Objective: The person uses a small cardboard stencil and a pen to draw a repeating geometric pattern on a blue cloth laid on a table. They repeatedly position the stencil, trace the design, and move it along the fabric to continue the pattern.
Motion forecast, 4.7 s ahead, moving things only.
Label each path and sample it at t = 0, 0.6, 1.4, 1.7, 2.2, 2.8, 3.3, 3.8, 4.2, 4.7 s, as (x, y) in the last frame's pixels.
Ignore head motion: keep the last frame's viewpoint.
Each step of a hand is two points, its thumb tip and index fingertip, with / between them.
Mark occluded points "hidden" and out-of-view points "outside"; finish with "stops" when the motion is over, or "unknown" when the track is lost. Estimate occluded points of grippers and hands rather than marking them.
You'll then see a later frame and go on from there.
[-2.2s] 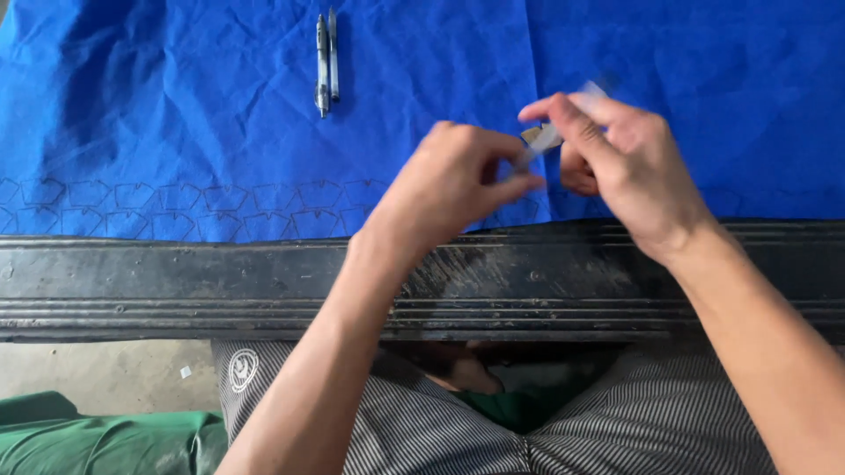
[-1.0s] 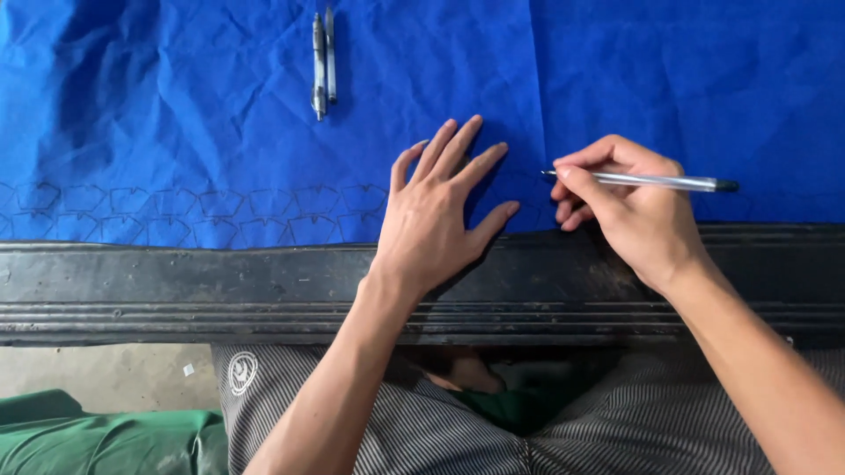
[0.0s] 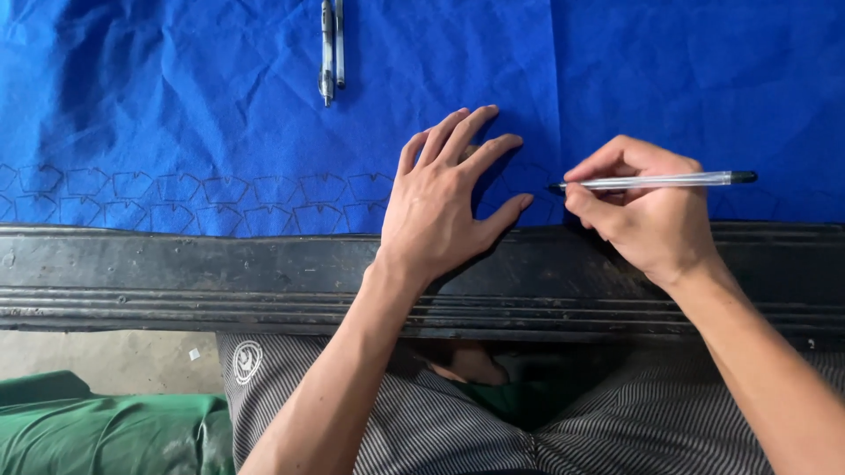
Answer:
clear ballpoint pen with black cap: (654, 182) (645, 183) (657, 181) (655, 179) (619, 198) (633, 206) (644, 176) (650, 189) (653, 196) (663, 199)
small cardboard stencil: (467, 154) (467, 154) (467, 154) (467, 154) (467, 154) (467, 154) (467, 154) (467, 154) (492, 168) (524, 179)
left hand: (529, 195)/(520, 141) (539, 220)/(520, 140) (534, 220)/(520, 156) (530, 221)/(520, 161) (532, 217)/(522, 159) (528, 219)/(523, 162) (503, 185)/(504, 133) (494, 174)/(502, 124) (508, 169)/(520, 143) (530, 180)/(530, 165)
right hand: (560, 185)/(570, 182) (558, 190)/(566, 189) (568, 181)/(580, 183) (565, 180)/(577, 180) (569, 196)/(560, 148) (585, 187)/(572, 155) (570, 151)/(581, 164) (569, 170)/(576, 156) (565, 188)/(575, 192) (574, 181)/(584, 188)

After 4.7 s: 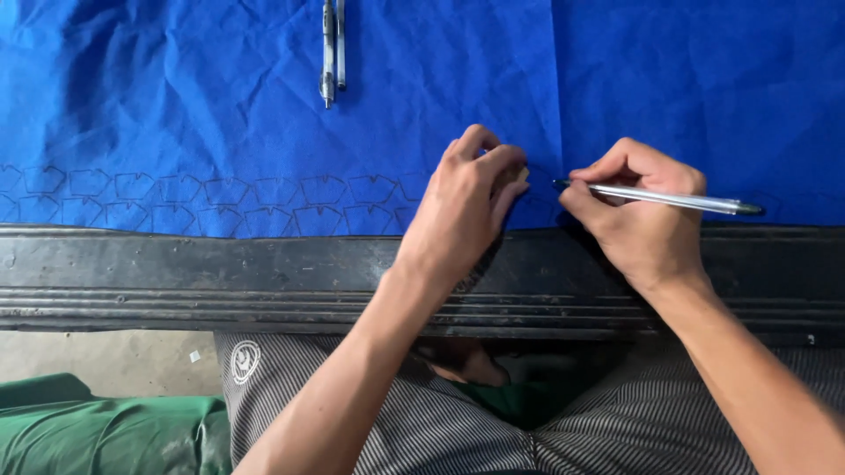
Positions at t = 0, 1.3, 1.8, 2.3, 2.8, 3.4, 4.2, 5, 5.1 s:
clear ballpoint pen with black cap: (657, 197) (646, 191) (649, 190) (704, 184) (641, 199) (640, 200) (634, 150) (625, 163) (629, 164)
small cardboard stencil: (518, 175) (538, 173) (538, 173) (502, 161) (490, 157) stops
left hand: (525, 179)/(525, 164) (539, 191)/(550, 174) (539, 192)/(550, 178) (510, 164)/(513, 152) (498, 162)/(501, 149) stops
right hand: (570, 180)/(579, 187) (555, 196)/(567, 195) (556, 187)/(570, 192) (628, 145)/(635, 154) (551, 195)/(563, 198) (553, 190)/(566, 196) (545, 159)/(558, 159) (538, 175)/(551, 166) (536, 170)/(557, 171)

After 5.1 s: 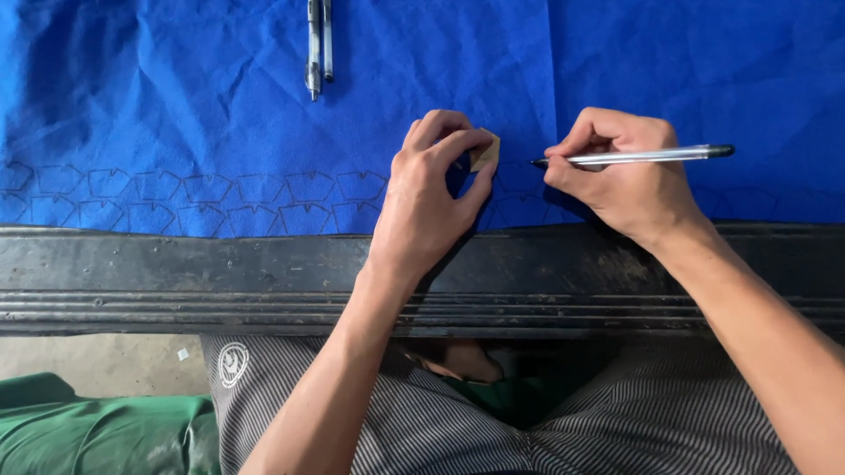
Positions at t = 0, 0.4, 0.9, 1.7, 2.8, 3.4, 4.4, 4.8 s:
clear ballpoint pen with black cap: (632, 157) (629, 156) (625, 156) (623, 161) (670, 141) (591, 150) stops
small cardboard stencil: (485, 152) (485, 151) (486, 150) (486, 151) (465, 144) (448, 137) stops
left hand: (493, 158)/(494, 140) (492, 161)/(493, 141) (494, 158)/(495, 139) (494, 159)/(495, 138) (455, 138)/(457, 116) (458, 147)/(464, 111) (459, 153)/(460, 119) (459, 152)/(462, 120)
right hand: (537, 163)/(557, 164) (536, 162)/(554, 162) (532, 165)/(548, 161) (532, 162)/(551, 164) (584, 117)/(592, 133) (506, 162)/(516, 161) (498, 159)/(520, 152) (503, 159)/(522, 153)

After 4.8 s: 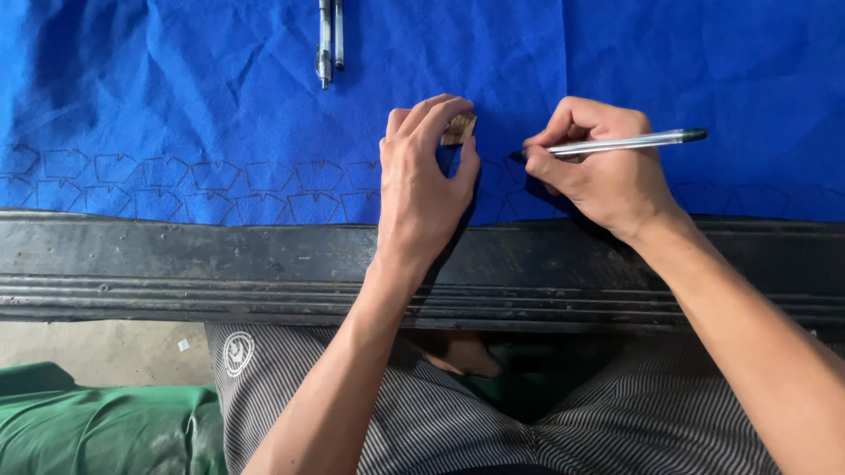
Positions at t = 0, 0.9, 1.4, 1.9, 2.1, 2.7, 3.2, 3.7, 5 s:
clear ballpoint pen with black cap: (609, 144) (602, 153) (612, 149) (636, 167) (632, 173) (640, 172) (638, 171) (659, 156) (640, 170)
small cardboard stencil: (458, 129) (459, 129) (458, 129) (456, 131) (455, 131) (460, 115) (464, 122) (541, 139) (578, 167)
left hand: (470, 142)/(474, 109) (472, 142)/(474, 110) (471, 143)/(473, 112) (466, 137)/(473, 117) (465, 132)/(472, 118) (469, 122)/(474, 100) (469, 131)/(479, 111) (535, 160)/(556, 101) (566, 181)/(589, 94)
right hand: (514, 150)/(533, 145) (511, 152)/(532, 147) (523, 142)/(541, 143) (571, 170)/(565, 124) (565, 182)/(560, 132) (563, 183)/(572, 128) (561, 184)/(572, 132) (640, 145)/(599, 119) (575, 185)/(582, 148)

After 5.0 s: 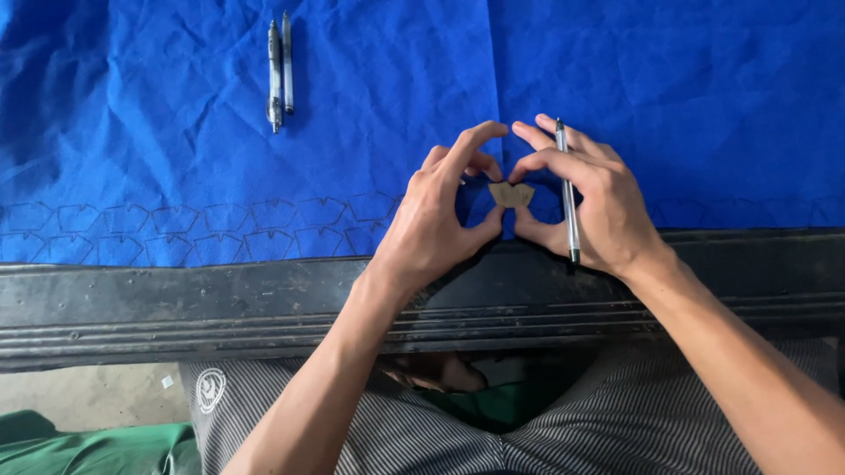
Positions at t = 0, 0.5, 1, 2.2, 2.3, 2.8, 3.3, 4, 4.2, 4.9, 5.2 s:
clear ballpoint pen with black cap: (568, 194) (582, 190) (590, 185) (588, 187) (593, 187) (592, 189) (591, 188) (641, 186) (672, 172) (600, 224) (603, 230)
left hand: (501, 209)/(508, 133) (496, 210)/(504, 139) (503, 209)/(502, 137) (504, 208)/(502, 127) (503, 208)/(500, 127) (505, 209)/(503, 128) (504, 207)/(500, 126) (517, 191)/(517, 189) (519, 195)/(514, 185) stops
right hand: (514, 210)/(516, 177) (522, 209)/(528, 176) (546, 197)/(530, 171) (527, 201)/(530, 176) (538, 192)/(531, 176) (533, 196)/(530, 178) (531, 194)/(531, 180) (601, 151)/(568, 127) (658, 139)/(630, 145) (528, 214)/(544, 219) (538, 216)/(550, 223)

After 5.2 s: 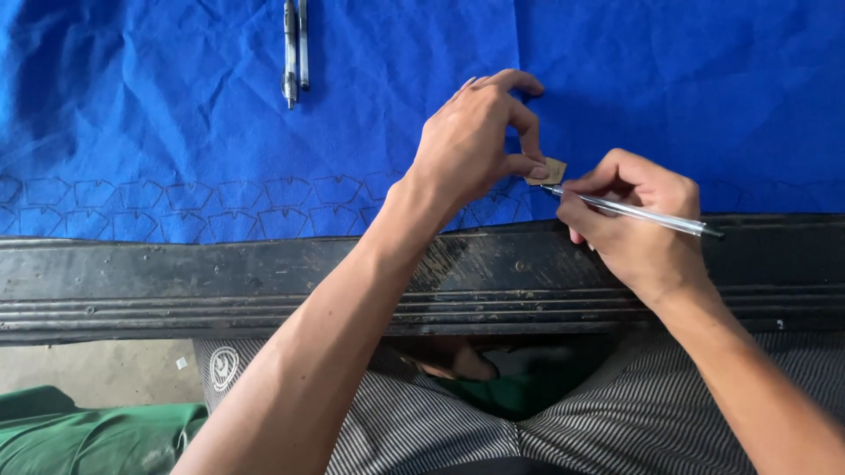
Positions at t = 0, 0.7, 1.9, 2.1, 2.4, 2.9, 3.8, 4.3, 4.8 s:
clear ballpoint pen with black cap: (631, 211) (635, 211) (637, 213) (632, 211) (636, 213) (628, 211) (639, 213) (687, 198) (682, 183)
right hand: (561, 197)/(574, 204) (566, 192)/(580, 205) (565, 187)/(578, 199) (563, 190)/(578, 204) (558, 189)/(575, 201) (558, 191)/(570, 203) (570, 186)/(581, 200) (642, 143)/(635, 140) (595, 159)/(601, 164)

